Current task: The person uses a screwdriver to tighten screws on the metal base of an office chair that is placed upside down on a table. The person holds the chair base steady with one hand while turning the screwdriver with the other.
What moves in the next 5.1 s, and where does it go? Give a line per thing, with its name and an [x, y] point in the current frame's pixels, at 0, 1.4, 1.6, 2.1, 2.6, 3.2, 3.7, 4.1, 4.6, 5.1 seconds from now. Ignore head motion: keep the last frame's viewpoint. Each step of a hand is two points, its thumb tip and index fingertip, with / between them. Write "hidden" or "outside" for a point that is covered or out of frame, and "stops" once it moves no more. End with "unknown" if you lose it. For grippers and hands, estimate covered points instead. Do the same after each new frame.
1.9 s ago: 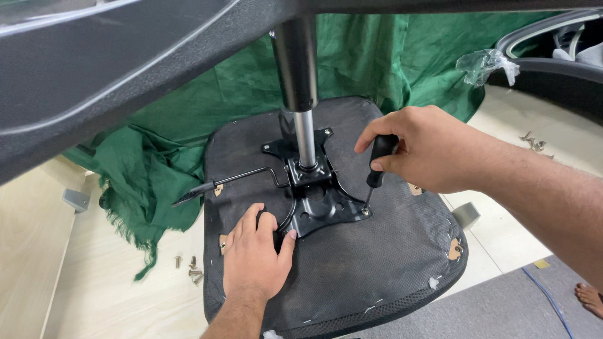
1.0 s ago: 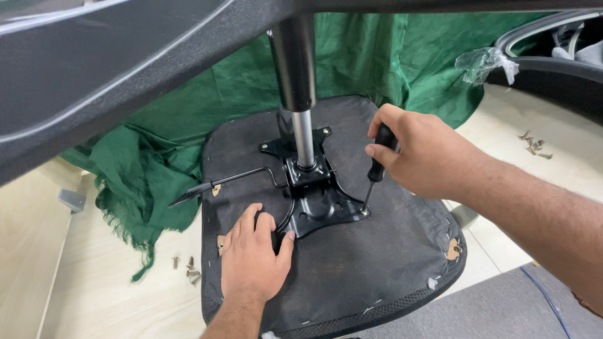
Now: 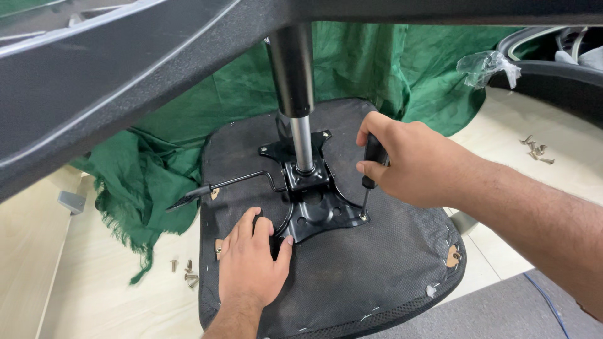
right hand: [365, 170]/[370, 148] [358, 165]/[367, 153] [364, 168]/[362, 151] [366, 170]/[355, 146] [356, 166]/[364, 145] [363, 170]/[367, 155] [361, 166]/[375, 157] [366, 162]/[387, 156] [358, 166]/[379, 161] [352, 173]/[358, 161]

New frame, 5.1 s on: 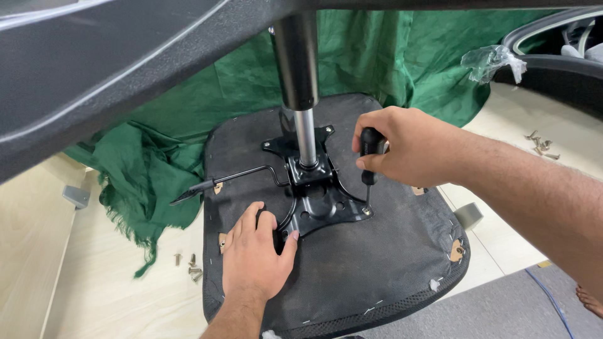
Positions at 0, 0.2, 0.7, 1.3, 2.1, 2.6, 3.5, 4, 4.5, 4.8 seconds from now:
black-handled screwdriver: [368, 172] [366, 173] [378, 166] [381, 167] [382, 170] [381, 171] [369, 176] [369, 171] [371, 173] [377, 170]
right hand: [356, 166]/[363, 154] [354, 167]/[358, 155] [360, 151]/[384, 146] [366, 147]/[387, 148] [372, 154]/[388, 153] [376, 160]/[382, 157] [366, 173]/[363, 164] [356, 161]/[364, 156] [352, 162]/[369, 156] [362, 156]/[377, 155]

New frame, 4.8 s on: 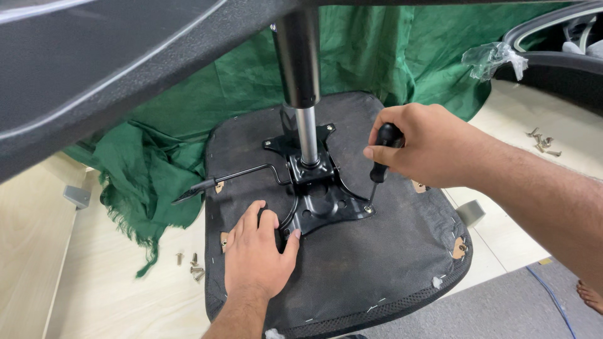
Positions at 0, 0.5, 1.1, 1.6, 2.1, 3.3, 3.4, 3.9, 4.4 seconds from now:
right hand: [365, 154]/[380, 153] [363, 153]/[384, 157] [359, 160]/[375, 160] [365, 157]/[389, 160] [381, 160]/[377, 145] [405, 162]/[389, 140] [403, 158]/[389, 140] [395, 153]/[401, 147] [373, 156]/[387, 148]

